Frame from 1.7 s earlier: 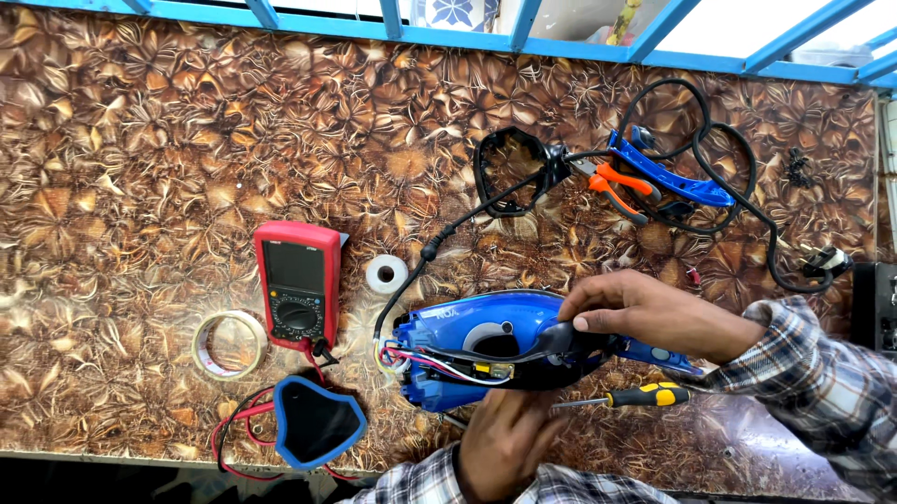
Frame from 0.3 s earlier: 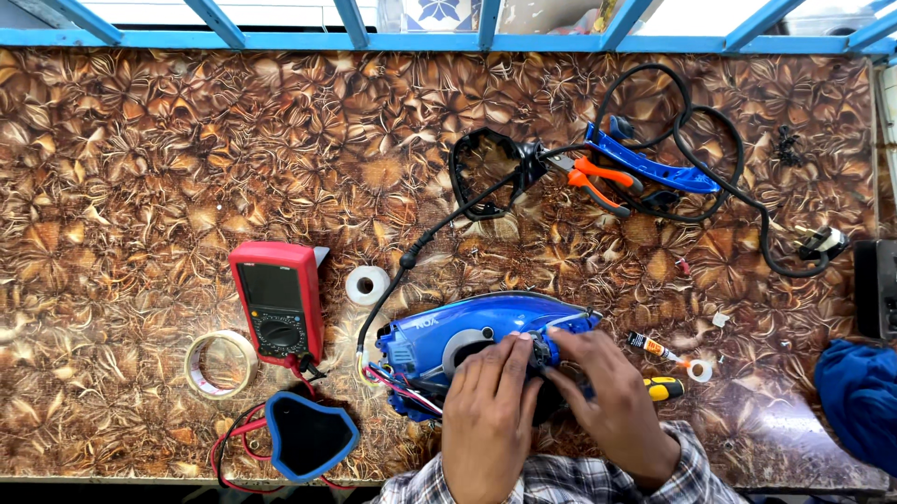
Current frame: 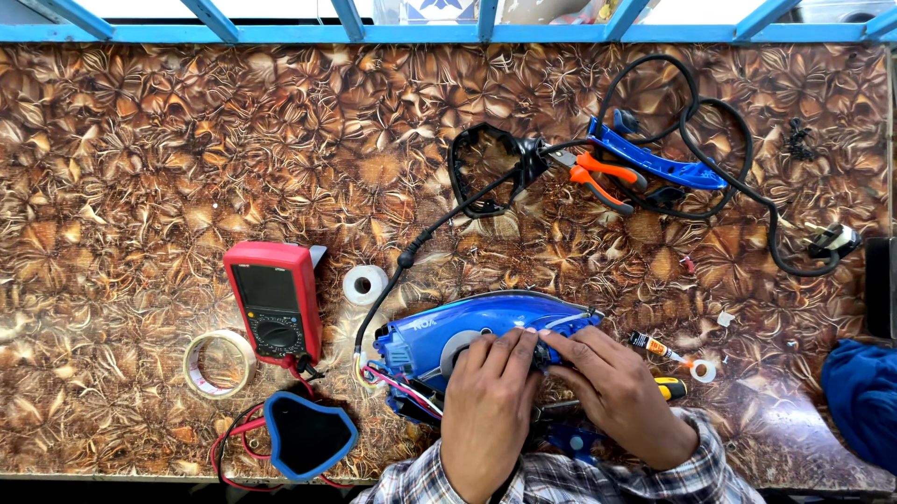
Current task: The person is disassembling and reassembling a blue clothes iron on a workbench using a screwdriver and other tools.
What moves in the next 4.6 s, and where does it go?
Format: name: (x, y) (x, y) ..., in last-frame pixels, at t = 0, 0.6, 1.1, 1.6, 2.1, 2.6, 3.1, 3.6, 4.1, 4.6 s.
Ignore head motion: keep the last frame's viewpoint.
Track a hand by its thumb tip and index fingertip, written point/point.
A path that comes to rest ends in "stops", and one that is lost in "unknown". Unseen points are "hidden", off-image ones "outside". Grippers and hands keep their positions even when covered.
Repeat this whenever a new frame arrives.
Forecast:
right hand: (552, 370)/(542, 331) (557, 367)/(542, 332) (554, 371)/(547, 348) (556, 375)/(550, 359) (562, 355)/(546, 345) (554, 373)/(550, 356) (553, 374)/(552, 364) (562, 362)/(548, 334) (558, 357)/(543, 340) (559, 374)/(551, 363)

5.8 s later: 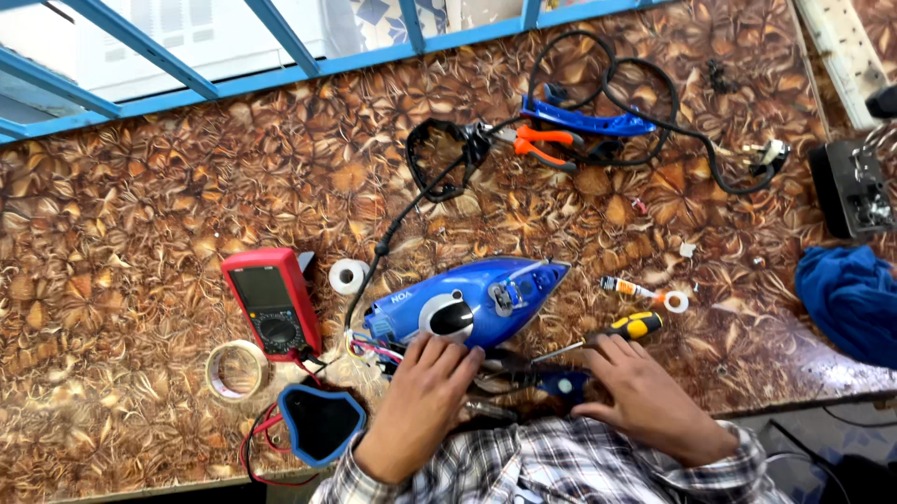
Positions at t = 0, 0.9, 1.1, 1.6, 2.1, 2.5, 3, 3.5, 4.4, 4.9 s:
black iron handle cover with translucent blue flap: (512, 375) (537, 334) (529, 312) (535, 279) (524, 289) (517, 289) (514, 287) (492, 282) stops
left hand: (468, 403)/(482, 356) (481, 390)/(459, 325) (475, 372)/(451, 310) (486, 338)/(467, 278) (480, 347)/(460, 289) (493, 338)/(476, 286) (495, 335)/(481, 284) (491, 336)/(475, 283) (454, 318)/(464, 281) (455, 316)/(464, 282)
right hand: (569, 415)/(576, 365) (615, 317)/(622, 256) (609, 294)/(614, 231) (605, 267)/(592, 276) (594, 281)/(575, 270) (575, 270)/(561, 260) (574, 280)/(566, 251) (564, 276)/(549, 239) (568, 262)/(582, 242) (575, 262)/(579, 246)

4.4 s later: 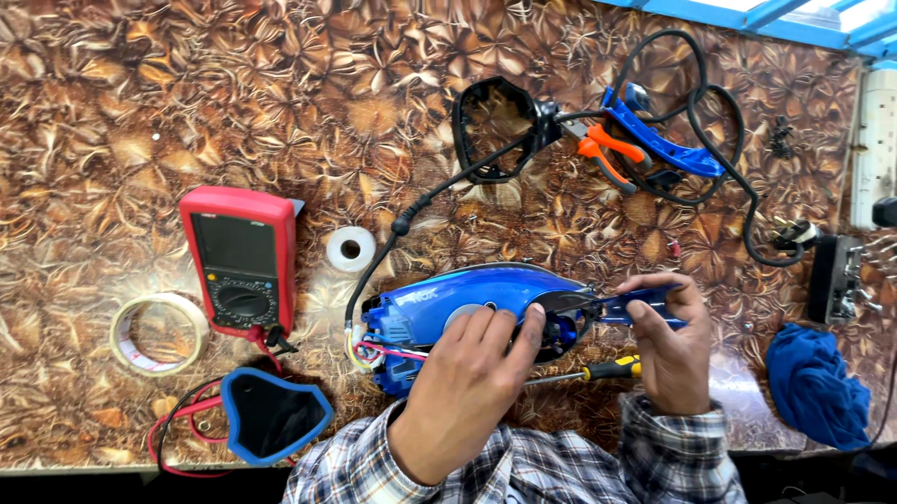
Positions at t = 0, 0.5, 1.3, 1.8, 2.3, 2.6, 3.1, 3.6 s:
black iron handle cover with translucent blue flap: (563, 316) (563, 316) (584, 321) (572, 304) (575, 273) (577, 268) (577, 275) (571, 273)
left hand: (515, 348)/(539, 308) (517, 347)/(537, 308) (548, 365)/(543, 300) (544, 336)/(529, 272) (542, 282)/(513, 270) (543, 268)/(510, 284) (542, 277)/(517, 293) (539, 274)/(507, 295)
right hand: (636, 303)/(651, 282) (631, 298)/(636, 281) (589, 306)/(584, 292) (604, 318)/(596, 308) (611, 304)/(621, 292) (612, 302)/(617, 287) (616, 313)/(631, 285) (621, 310)/(627, 278)

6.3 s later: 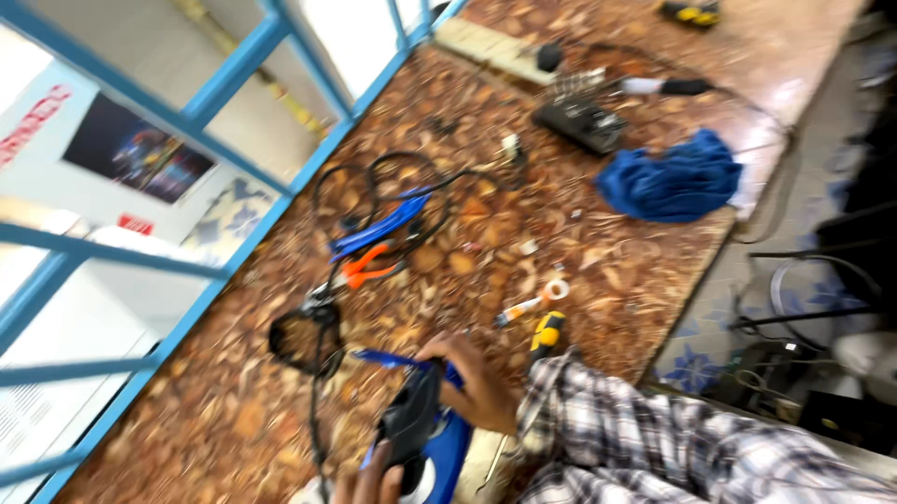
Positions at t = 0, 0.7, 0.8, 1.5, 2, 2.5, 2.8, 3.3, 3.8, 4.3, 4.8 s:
black iron handle cover with translucent blue flap: (411, 413) (417, 413) (424, 406) (394, 396) (396, 399) (400, 403) stops
left hand: (396, 479)/(393, 470) (417, 438)/(381, 405) (426, 442)/(396, 402) (369, 398)/(389, 391) (368, 393)/(388, 388) (375, 396)/(394, 387) (369, 402)/(392, 397) (368, 396)/(389, 405) stops
right hand: (432, 380)/(419, 360) (436, 391)/(436, 367) (433, 391)/(439, 361) (418, 386)/(422, 372) (426, 381)/(428, 377) (422, 379)/(426, 374) (422, 375)/(429, 369) (418, 387)/(419, 375) (417, 379)/(422, 372) (420, 375)/(419, 374) (420, 373)/(417, 339)

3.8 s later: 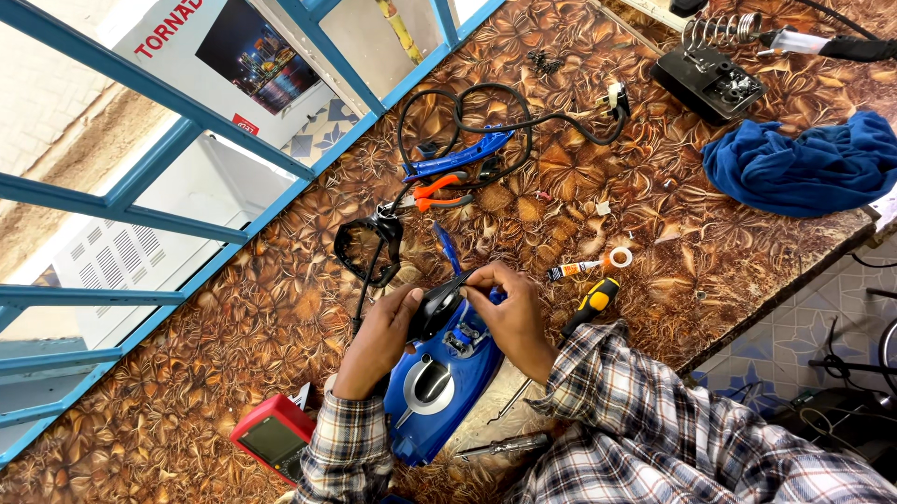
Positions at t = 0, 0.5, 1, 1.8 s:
right hand: (463, 291)/(468, 286) (466, 287)/(466, 285) (467, 284)/(471, 252) (468, 282)/(466, 268)

